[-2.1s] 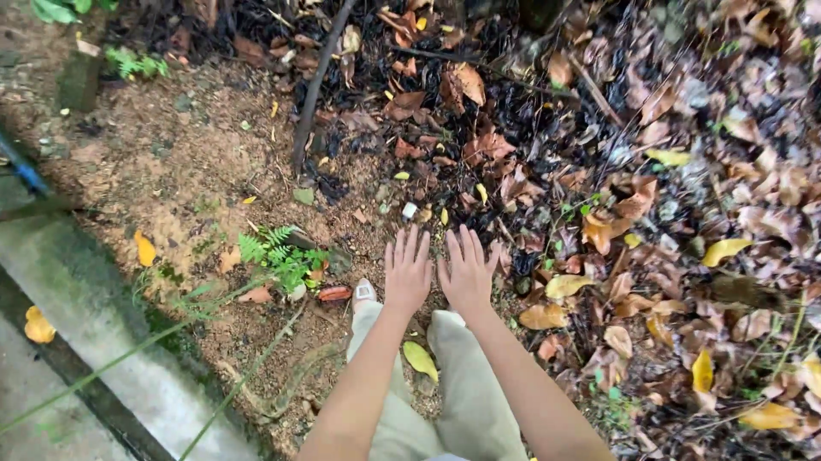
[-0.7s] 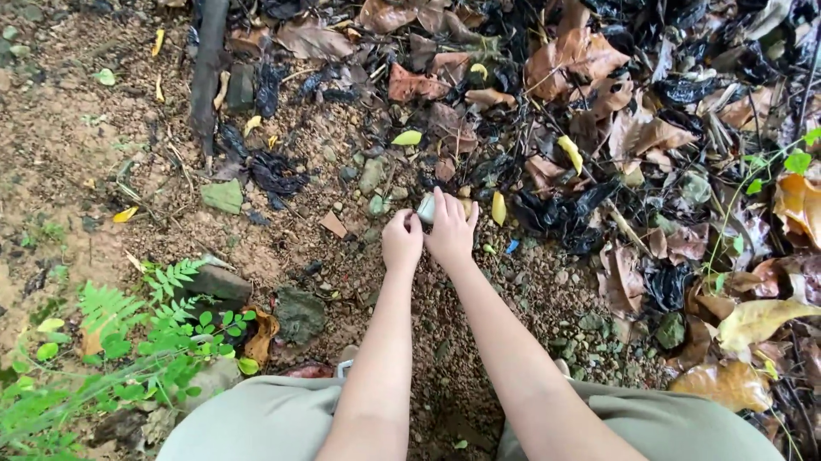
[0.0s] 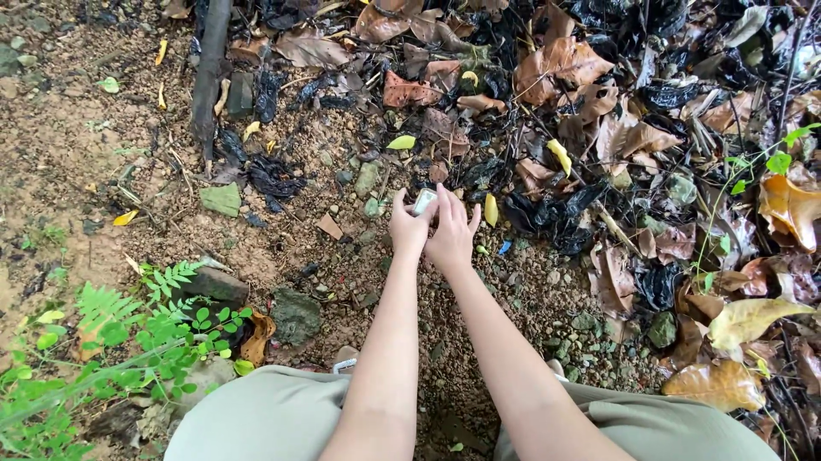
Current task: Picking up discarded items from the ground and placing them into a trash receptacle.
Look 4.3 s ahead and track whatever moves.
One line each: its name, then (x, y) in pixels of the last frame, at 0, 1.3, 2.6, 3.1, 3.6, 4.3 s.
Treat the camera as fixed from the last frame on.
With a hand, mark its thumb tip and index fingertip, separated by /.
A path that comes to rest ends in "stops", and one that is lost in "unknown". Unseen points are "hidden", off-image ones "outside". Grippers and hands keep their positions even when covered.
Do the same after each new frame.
small white bottle with black cap: (425, 202) (448, 199) (450, 209) stops
left hand: (436, 204)/(403, 188) (437, 189)/(439, 184) (438, 191)/(448, 198) (447, 197)/(446, 199) (448, 198)/(448, 199) (443, 194)/(446, 192)
right hand: (418, 222)/(443, 184) (464, 194)/(455, 190) (465, 198)/(459, 228) (467, 194)/(456, 208) (467, 195)/(460, 204) (468, 196)/(461, 197)

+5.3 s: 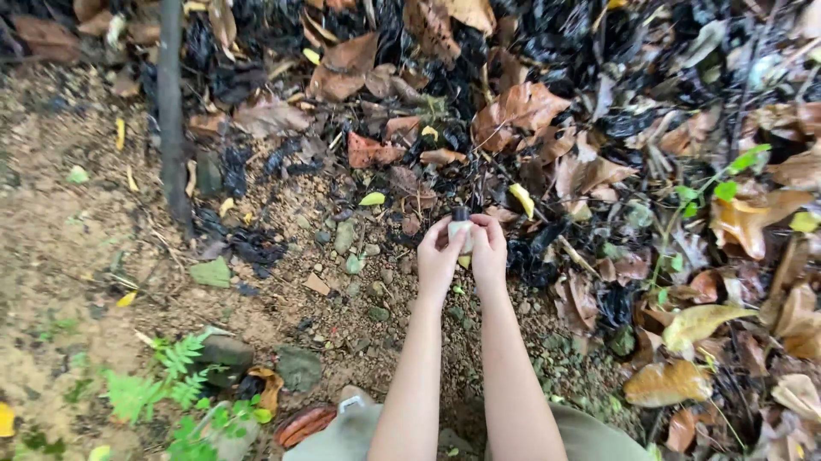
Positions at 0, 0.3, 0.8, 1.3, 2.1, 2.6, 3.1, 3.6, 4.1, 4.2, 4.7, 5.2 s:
small white bottle with black cap: (459, 230) (477, 252) (672, 425) outside hidden hidden hidden hidden hidden hidden hidden hidden
left hand: (461, 230)/(453, 217) (485, 258)/(471, 240) (671, 427)/(636, 382) outside unknown
right hand: (478, 226)/(472, 218) (500, 252)/(494, 241) outside/(729, 423) outside unknown

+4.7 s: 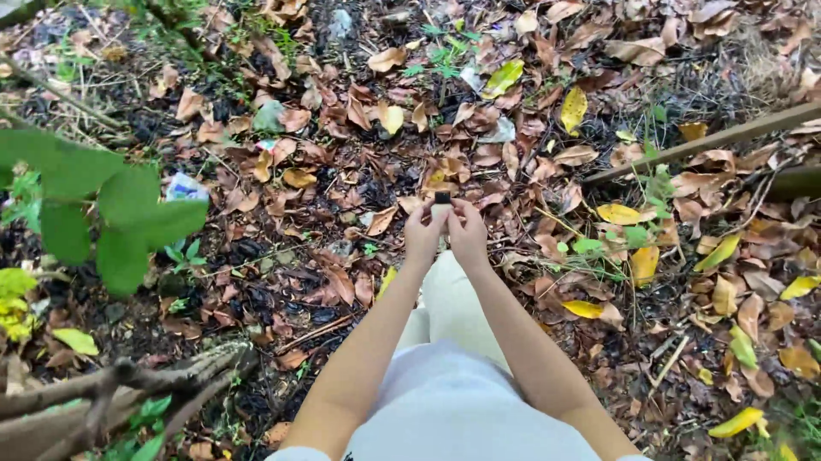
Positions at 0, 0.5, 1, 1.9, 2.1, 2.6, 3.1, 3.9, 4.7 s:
small white bottle with black cap: (441, 207) (453, 129) (461, 81) (478, 121) (479, 125) (481, 123) (478, 120) (462, 110) (459, 111)
dirty greenish translucent plastic bag: (499, 131) (499, 131) (499, 131) (499, 131) (499, 131) (499, 131) (506, 124) (487, 108) (483, 107)
left hand: (444, 209)/(438, 198) (461, 129)/(451, 120) (469, 76)/(460, 73) (481, 119)/(479, 114) (484, 124)/(482, 120) (484, 123)/(482, 119) (482, 120)/(478, 115) (466, 109)/(462, 107) (463, 111)/(459, 106)
right hand: (450, 211)/(450, 200) (463, 135)/(461, 124) (471, 90)/(468, 80) (483, 128)/(485, 123) (487, 130)/(486, 127) (488, 130)/(495, 137) (493, 131)/(498, 135) (472, 119)/(476, 113) (467, 119)/(469, 114)

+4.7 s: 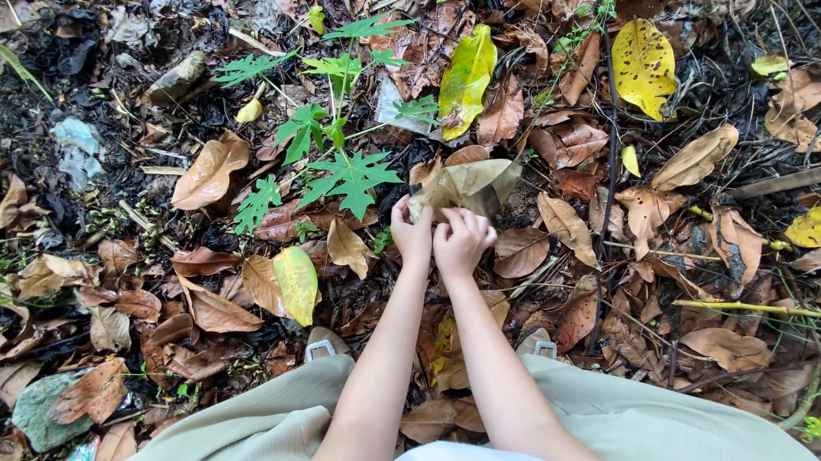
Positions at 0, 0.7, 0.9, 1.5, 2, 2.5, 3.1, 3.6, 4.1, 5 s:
small white bottle with black cap: (417, 206) (404, 183) (398, 171) (393, 157) (391, 153) (400, 147) (414, 168) (404, 190) (388, 187) (384, 187)
dirty greenish translucent plastic bag: (470, 187) (459, 167) (467, 159) (452, 116) (446, 105) (413, 133) (432, 153) (437, 201) (428, 200) (423, 219)
muddy clear plastic wrapper: (398, 108) (398, 108) (398, 108) (398, 108) (398, 108) (408, 108) (424, 120) (438, 161) (462, 167) (417, 146)
left hand: (428, 204)/(411, 194) (416, 179)/(395, 171) (411, 165)/(393, 159) (406, 155)/(382, 146) (402, 148)/(379, 140) (411, 143)/(393, 128) (424, 166)/(412, 156) (414, 184)/(396, 175) (397, 179)/(388, 184) (394, 175)/(388, 178)
right hand: (446, 221)/(445, 210) (435, 179)/(441, 169) (429, 164)/(434, 159) (416, 160)/(421, 140) (423, 153)/(428, 134) (428, 145)/(430, 137) (458, 153)/(464, 155) (473, 168)/(474, 169) (508, 152)/(509, 152) (421, 202)/(422, 198)

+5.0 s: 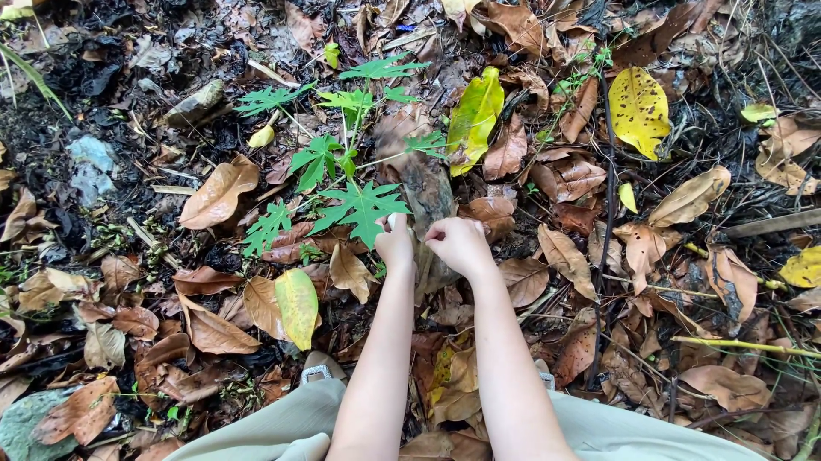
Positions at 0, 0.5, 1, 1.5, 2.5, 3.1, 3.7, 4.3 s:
small white bottle with black cap: (390, 223) (392, 223) (402, 223) (404, 225) (407, 228) (411, 233) (415, 232) (418, 231)
dirty greenish translucent plastic bag: (432, 266) (431, 273) (429, 271) (432, 273) (436, 283) (431, 285) (431, 282) (436, 278)
muddy clear plastic wrapper: (428, 192) (431, 196) (436, 199) (436, 202) (438, 219) (438, 193) (439, 192) (435, 199)
left hand: (400, 212)/(393, 214) (397, 213)/(387, 212) (422, 220)/(400, 210) (425, 228)/(403, 209) (428, 233)/(411, 212) (430, 229)/(412, 211) (437, 237)/(417, 212) (440, 242)/(421, 215)
right hand: (428, 242)/(428, 238) (424, 255)/(424, 250) (424, 257)/(425, 249) (429, 247)/(436, 243) (474, 203)/(483, 197) (410, 225)/(425, 232) (424, 216)/(429, 220) (445, 198)/(448, 203)

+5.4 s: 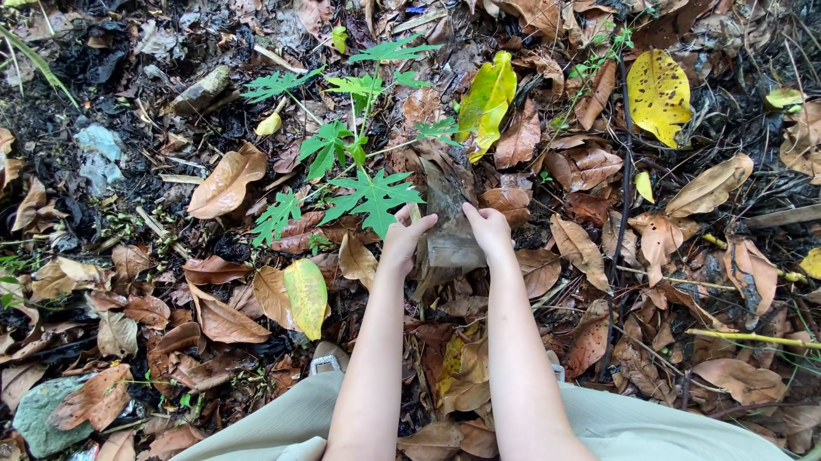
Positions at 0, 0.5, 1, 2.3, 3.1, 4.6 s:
small white bottle with black cap: (413, 214) (434, 185) (493, 126) hidden hidden hidden
dirty greenish translucent plastic bag: (440, 275) (455, 250) (517, 243) hidden hidden hidden
muddy clear plastic wrapper: (450, 224) (474, 206) (545, 161) hidden hidden hidden
left hand: (434, 217)/(424, 202) (455, 189)/(449, 174) (528, 147)/(518, 141) unknown
right hand: (464, 205)/(474, 215) (492, 185)/(486, 200) (576, 158)/(563, 183) unknown

